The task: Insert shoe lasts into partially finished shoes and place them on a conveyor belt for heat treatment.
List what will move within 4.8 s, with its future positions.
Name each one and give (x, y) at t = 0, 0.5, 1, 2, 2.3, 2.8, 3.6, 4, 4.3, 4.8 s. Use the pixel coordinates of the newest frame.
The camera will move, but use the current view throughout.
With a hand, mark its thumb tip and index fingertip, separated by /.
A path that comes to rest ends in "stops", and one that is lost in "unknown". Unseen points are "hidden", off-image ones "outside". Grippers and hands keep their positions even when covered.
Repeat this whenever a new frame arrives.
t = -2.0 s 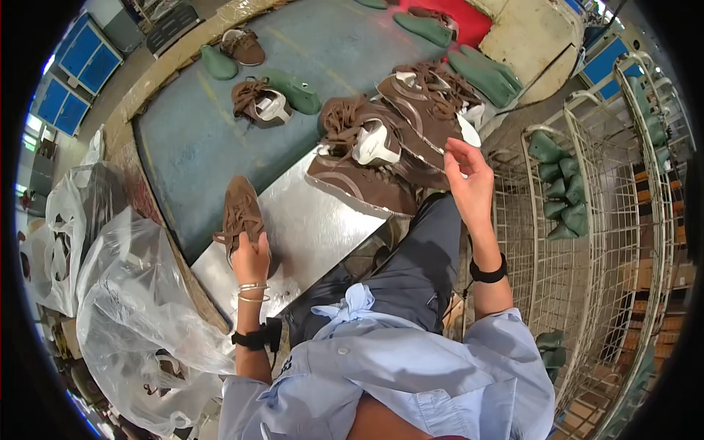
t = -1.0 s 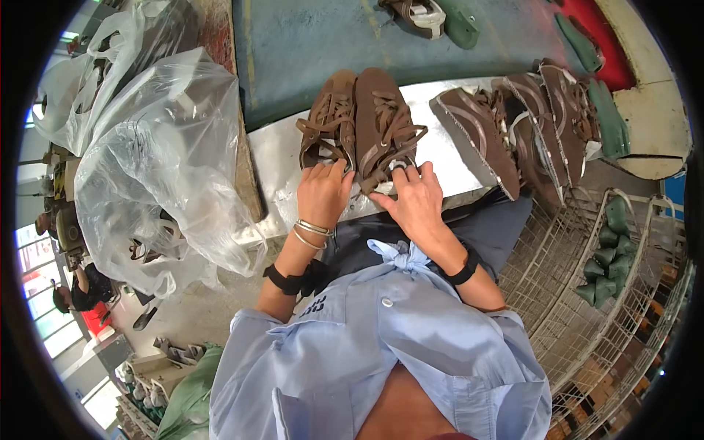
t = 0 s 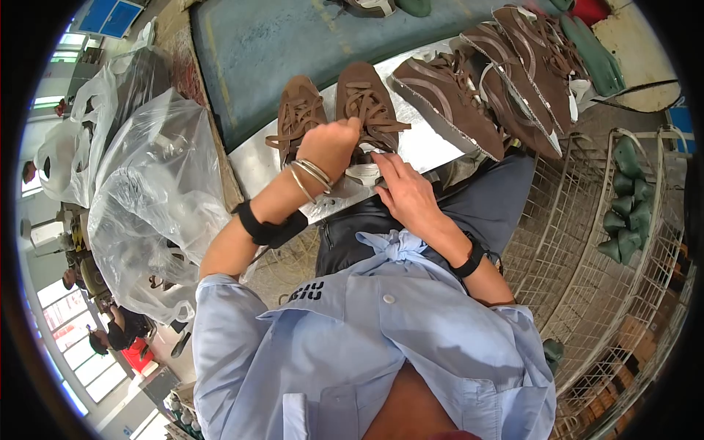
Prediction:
brown lace-up shoe: (299, 121) (299, 121) (299, 121) (300, 130) (301, 131) (296, 110) (286, 154) (292, 147) (292, 147) (296, 162)
left hand: (348, 135)/(349, 129) (367, 157)/(333, 161) (340, 114)/(346, 114) (305, 169)/(297, 146) (295, 158)/(294, 145) (276, 115)/(283, 119) (270, 177)/(265, 165) (321, 188)/(289, 142) (307, 168)/(298, 133) (247, 132)/(248, 125)
right hand: (381, 189)/(376, 156) (381, 187)/(375, 160) (381, 189)/(373, 162) (332, 170)/(321, 151) (333, 167)/(324, 148) (337, 157)/(337, 143) (319, 186)/(310, 140) (334, 169)/(322, 139) (328, 171)/(320, 146) (336, 172)/(332, 164)

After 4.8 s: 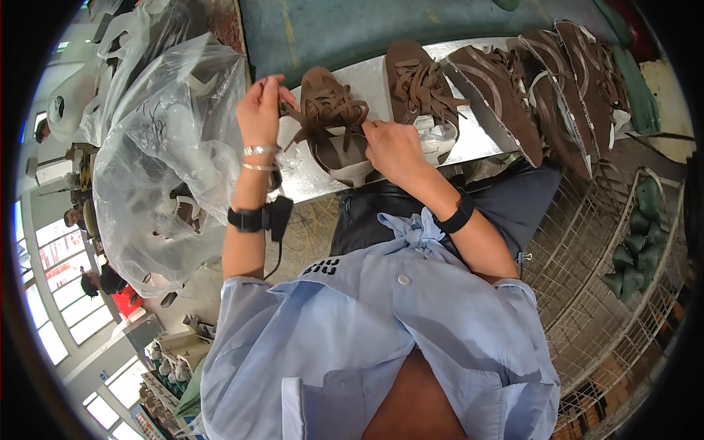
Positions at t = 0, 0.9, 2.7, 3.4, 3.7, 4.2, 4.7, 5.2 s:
brown lace-up shoe: (333, 124) (330, 118) (334, 121) (333, 127) (334, 122) (336, 119) (343, 120) (328, 108)
left hand: (287, 85)/(290, 79) (336, 149)/(327, 135) (330, 142)/(332, 131) (309, 107)/(308, 104) (291, 130)/(283, 123) (314, 132)/(303, 116) (302, 112)/(305, 91) (337, 162)/(332, 139)
right hand: (373, 143)/(371, 134) (361, 143)/(363, 122) (370, 146)/(369, 126) (371, 142)/(370, 126) (369, 134)/(373, 123) (373, 140)/(372, 122) (380, 140)/(380, 121) (354, 138)/(347, 129)

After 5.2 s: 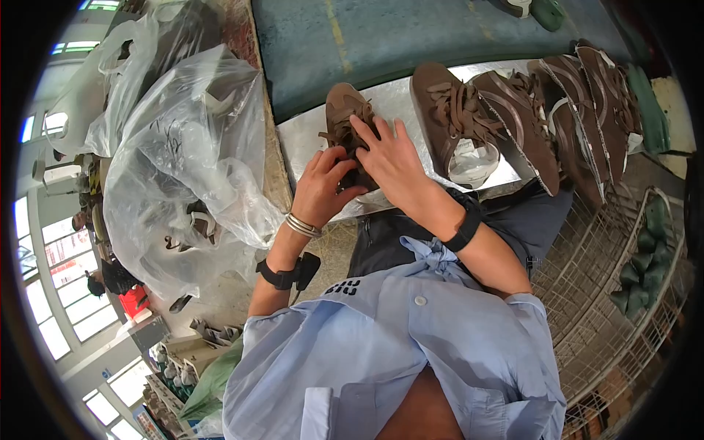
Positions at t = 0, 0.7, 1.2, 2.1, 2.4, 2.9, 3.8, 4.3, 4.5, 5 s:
brown lace-up shoe: (350, 132) (362, 150) (354, 151) (361, 128) (366, 132) (343, 140) (332, 147) (330, 149) (334, 146) (334, 145)
green plastic shoe last: hidden hidden hidden (639, 302) (637, 301) (618, 311) (446, 188) (379, 136) stops
left hand: (357, 187)/(353, 163) (332, 124)/(336, 120) (313, 94)/(304, 83) (364, 134)/(370, 104) (342, 141)/(357, 113) (340, 140)/(349, 107) (315, 162)/(315, 124) (319, 168)/(310, 132) (323, 167)/(313, 130) (325, 163)/(312, 128)
right hand: (375, 163)/(368, 154) (386, 165)/(384, 162) (376, 170)/(372, 156) (599, 289)/(602, 286) (625, 278)/(628, 306) (612, 324)/(611, 330) (481, 215)/(475, 181) (401, 189)/(410, 151) stops

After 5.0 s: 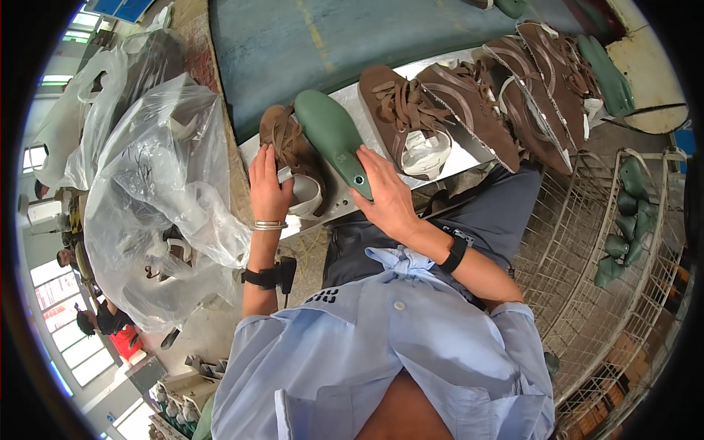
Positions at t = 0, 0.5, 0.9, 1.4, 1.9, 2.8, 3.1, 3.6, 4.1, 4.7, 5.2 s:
brown lace-up shoe: (404, 120) (404, 120) (397, 117) (357, 122) (357, 130) (323, 130) (336, 130) (348, 135) (339, 136) (322, 142) (355, 125)
green plastic shoe last: (332, 137) (353, 146) (474, 126) (402, 117) (403, 118) (389, 118) stops
green plastic shoe last: (608, 271) (608, 271) (608, 271) (608, 271) (608, 271) (608, 271) (608, 271) (608, 271) (608, 271) (590, 283) (456, 200)
left hand: (287, 178)/(271, 145) (300, 183)/(290, 151) (419, 184)/(421, 151) (374, 187)/(368, 169) (364, 193)/(364, 178) (346, 168)/(342, 144) (341, 167)/(341, 145) (364, 148)/(361, 134) (350, 166)/(347, 152) (325, 169)/(326, 160) (366, 198)/(365, 184)
right hand: (356, 191)/(362, 152) (379, 173)/(381, 150) (501, 180)/(492, 155) (413, 170)/(434, 141) (412, 171)/(434, 142) (490, 202)/(522, 177) (562, 334)/(558, 347) (540, 361)/(541, 385) (586, 284)/(590, 297) (593, 298)/(587, 294) (524, 279)/(501, 240)

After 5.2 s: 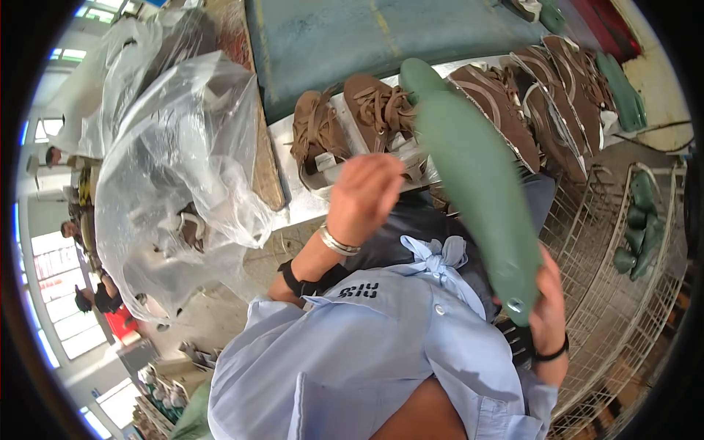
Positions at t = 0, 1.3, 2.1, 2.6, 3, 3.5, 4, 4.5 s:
brown lace-up shoe: (319, 141) (295, 144) (305, 38) (324, 36) stops
brown lace-up shoe: (381, 119) (381, 119) (381, 119) (387, 106) (372, 137) (363, 137) (363, 116) (359, 112)
green plastic shoe last: (418, 79) (418, 79) (442, 98) (430, 102) (418, 115) (413, 106) stops
green plastic shoe last: (482, 192) (342, 125) (354, 26) (368, 27) stops
left hand: (396, 183)/(397, 168) (385, 181)/(354, 142) (347, 66)/(350, 41) (403, 168)/(402, 145) (378, 182)/(383, 148) (383, 184)/(384, 176) (381, 176)/(369, 168) (367, 172)/(361, 168)
right hand: (544, 271)/(521, 236) (446, 142)/(443, 128) (452, 147)/(464, 117) (435, 152)/(456, 123) (434, 173)/(450, 132) (414, 170)/(401, 156) (389, 166)/(389, 158) (393, 169)/(390, 159)

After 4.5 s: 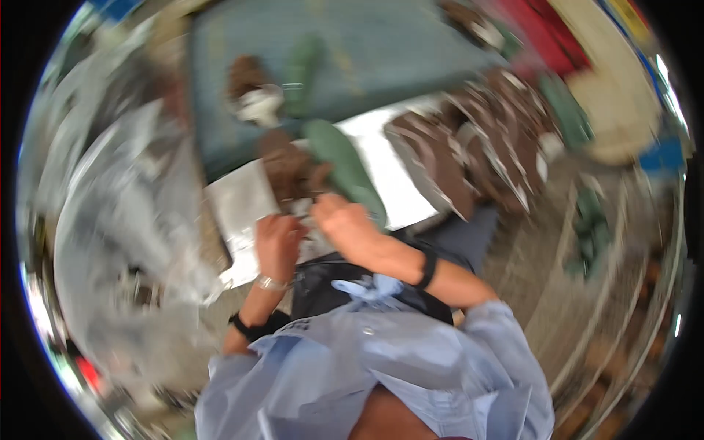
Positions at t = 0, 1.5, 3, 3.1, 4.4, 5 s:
brown lace-up shoe: (253, 90) (253, 90) (253, 90) (253, 90) (253, 90) (284, 86)
brown lace-up shoe: (290, 174) (306, 202) (319, 99) (320, 34) outside outside
green plastic shoe last: (344, 167) (348, 179) (325, 87) (311, 50) outside outside
left hand: (303, 231)/(297, 229) (327, 232)/(320, 211) (302, 168)/(291, 118) (297, 149)/(274, 98) (299, 11)/outside (288, 95)/(263, 77)
right hand: (328, 228)/(324, 218) (368, 224)/(386, 186) (388, 208)/(384, 193) (386, 207)/(382, 195) (384, 221)/(383, 216) (382, 213)/(380, 204)

